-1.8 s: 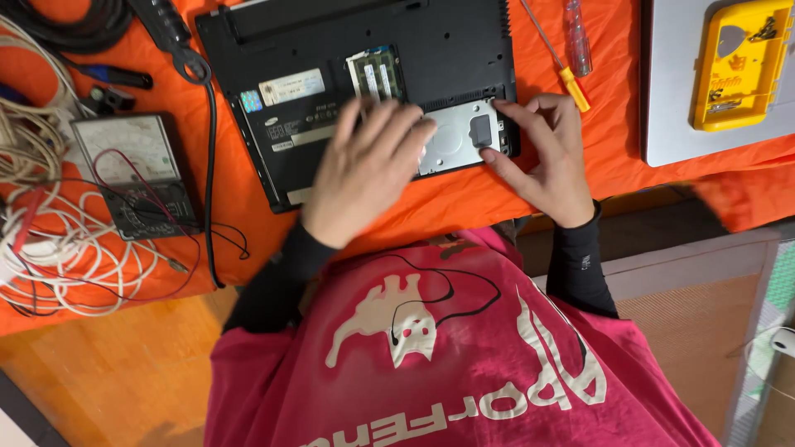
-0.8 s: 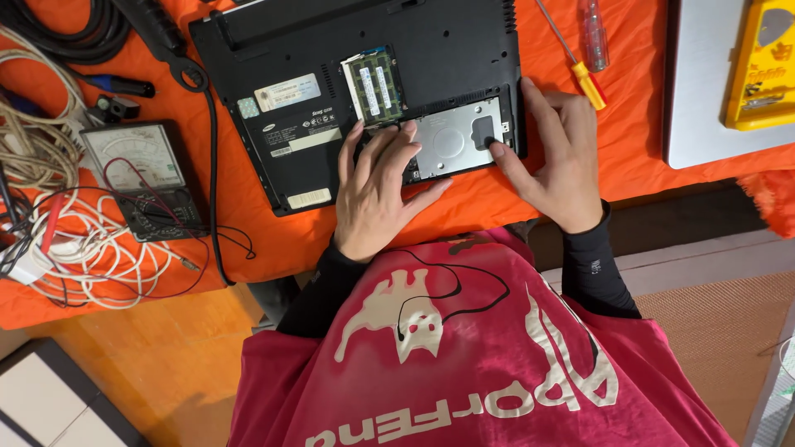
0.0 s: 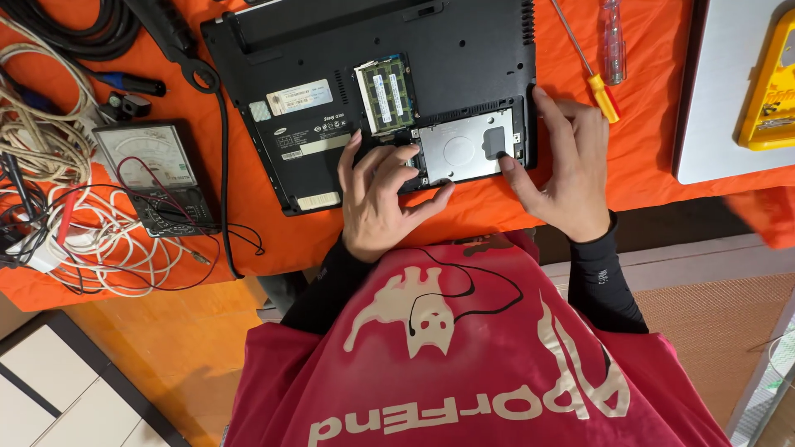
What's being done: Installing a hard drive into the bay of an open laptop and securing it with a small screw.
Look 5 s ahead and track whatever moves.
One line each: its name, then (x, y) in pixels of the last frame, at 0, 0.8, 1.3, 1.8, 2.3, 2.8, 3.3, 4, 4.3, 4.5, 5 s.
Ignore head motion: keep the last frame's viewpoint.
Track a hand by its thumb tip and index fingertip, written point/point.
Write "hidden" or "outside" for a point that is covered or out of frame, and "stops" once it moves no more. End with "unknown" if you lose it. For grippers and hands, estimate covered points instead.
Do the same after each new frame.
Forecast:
hard drive in silver metal caddy: (466, 147) (473, 137) (460, 133) stops
yellow-handled screwdriver: (585, 60) (585, 60) (585, 60) (585, 60) (585, 60) (585, 60) (585, 60) (585, 60) (585, 60) (599, 38) (625, 78)
left hand: (447, 182)/(408, 168) (441, 168)/(413, 152) (411, 152)/(414, 119) (419, 152)/(417, 130) (447, 166)/(402, 136) (455, 172)/(412, 134) (436, 176)/(415, 130) (427, 173)/(416, 126) (429, 169)/(419, 122) (432, 166)/(420, 119) (435, 177)/(422, 126)
right hand: (505, 159)/(541, 93) (523, 144)/(559, 80) (510, 142)/(539, 76) (502, 141)/(536, 68) (520, 128)/(545, 71) (512, 143)/(545, 82) (499, 159)/(541, 94) (556, 114)/(577, 82) (615, 72)/(650, 47) (597, 87)/(633, 68) (632, 106)/(651, 110)

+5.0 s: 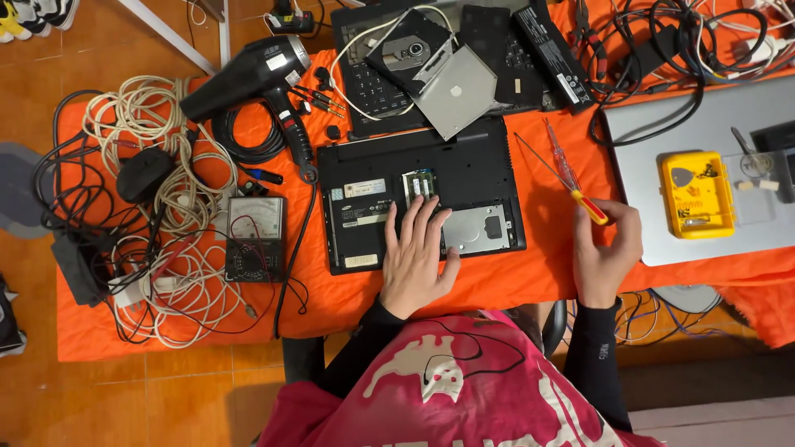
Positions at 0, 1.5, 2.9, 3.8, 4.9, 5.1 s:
yellow-handled screwdriver: (562, 179) (647, 212) outside (788, 221) (790, 220) (789, 227)
left hand: (452, 249)/(443, 211) (474, 249)/(438, 199) (453, 233)/(432, 194) (443, 235)/(426, 205) (459, 246)/(434, 207) (462, 250)/(434, 208)
right hand: (582, 207)/(595, 209) (664, 234)/(674, 230) outside outside outside outside

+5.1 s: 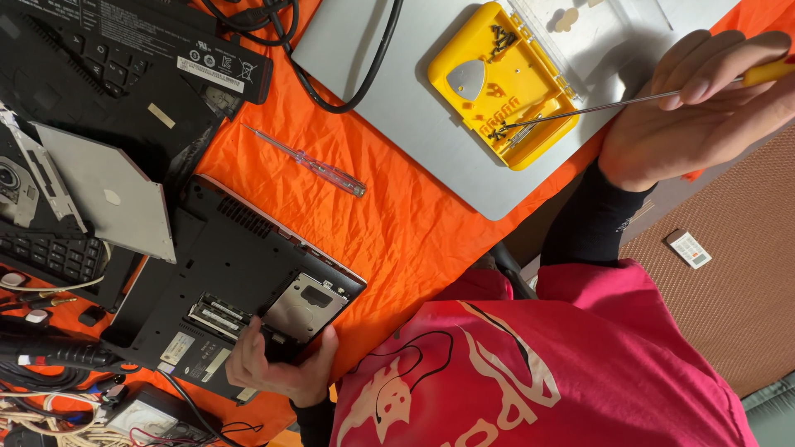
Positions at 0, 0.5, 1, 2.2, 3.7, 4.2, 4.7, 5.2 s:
yellow-handled screwdriver: (662, 96) (693, 57) outside (380, 182) (395, 183) (385, 222) (370, 264) (351, 300)
small screw: (502, 127) (529, 88) outside (319, 207) (322, 206) (313, 226) (302, 252) (287, 275)
left hand: (327, 321)/(264, 332) (322, 309)/(251, 319) (314, 302)/(236, 308) (387, 281)/(340, 267) stops
right hand: outside/(739, 72) outside/(765, 53) outside (433, 165)/(416, 137) (451, 167)/(435, 138) (437, 221)/(425, 193) (409, 287)/(418, 238) (385, 334)/(404, 277)

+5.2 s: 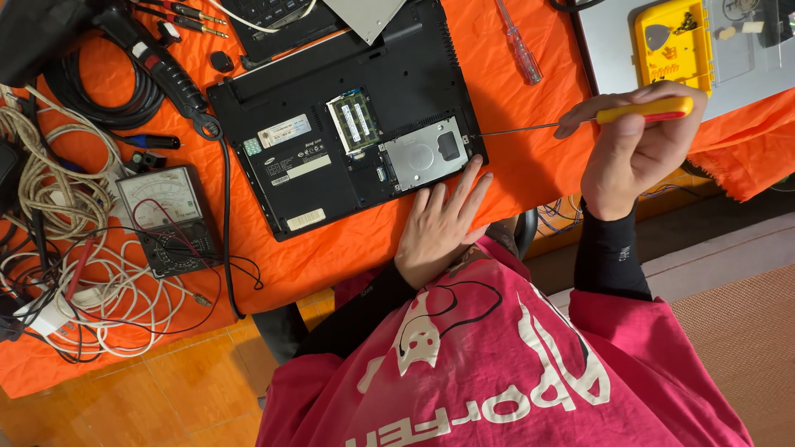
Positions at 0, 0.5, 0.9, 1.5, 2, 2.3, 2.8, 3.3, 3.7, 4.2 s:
yellow-handled screwdriver: (581, 120) (564, 118) (561, 119) (550, 119) (522, 126) (521, 124) (513, 128) stops
small screw: (468, 138) (468, 137) (468, 138) (466, 135) (467, 153) (464, 161) (464, 162) (467, 169) (466, 162) (467, 159)
right hand: (636, 116)/(642, 106) (597, 114)/(610, 98) (590, 115)/(607, 99) (568, 118)/(596, 95) (532, 114)/(562, 77) (552, 106)/(561, 66) (528, 112)/(540, 89) (517, 123)/(537, 100) (517, 118)/(533, 103) (524, 120)/(540, 105)

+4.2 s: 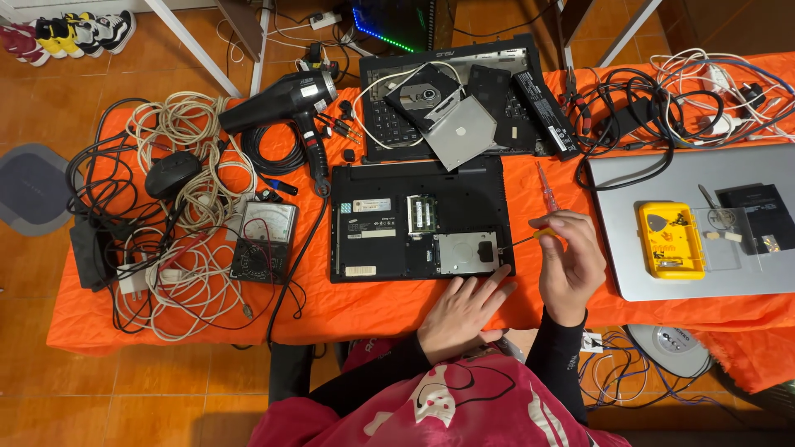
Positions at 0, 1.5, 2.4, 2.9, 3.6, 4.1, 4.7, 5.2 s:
right hand: (541, 232)/(551, 219) (540, 239)/(545, 223) (527, 243)/(541, 234) (526, 244)/(540, 236) (533, 245)/(541, 233) (532, 245)/(544, 232) (544, 243)/(551, 227) (544, 242)/(550, 232)

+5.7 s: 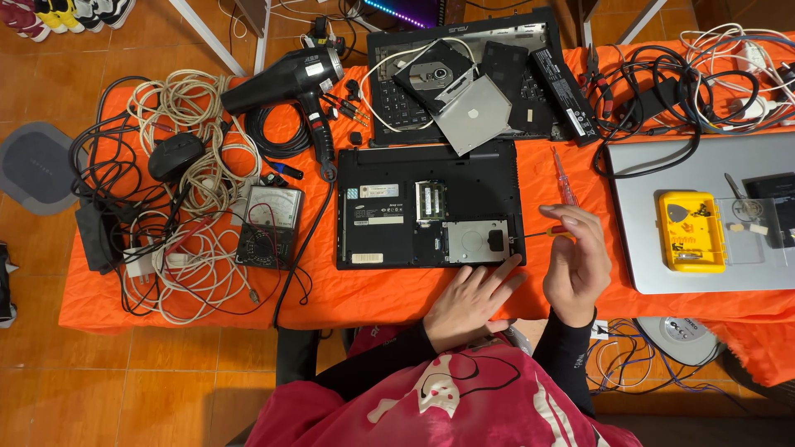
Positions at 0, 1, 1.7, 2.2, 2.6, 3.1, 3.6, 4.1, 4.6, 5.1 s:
right hand: (557, 233)/(563, 217) (557, 234)/(566, 217) (566, 236)/(573, 216) (562, 232)/(572, 215) (555, 235)/(568, 215) (557, 234)/(568, 218) (548, 233)/(571, 216) (551, 229)/(568, 219) (558, 229)/(571, 214) (565, 229)/(577, 209)

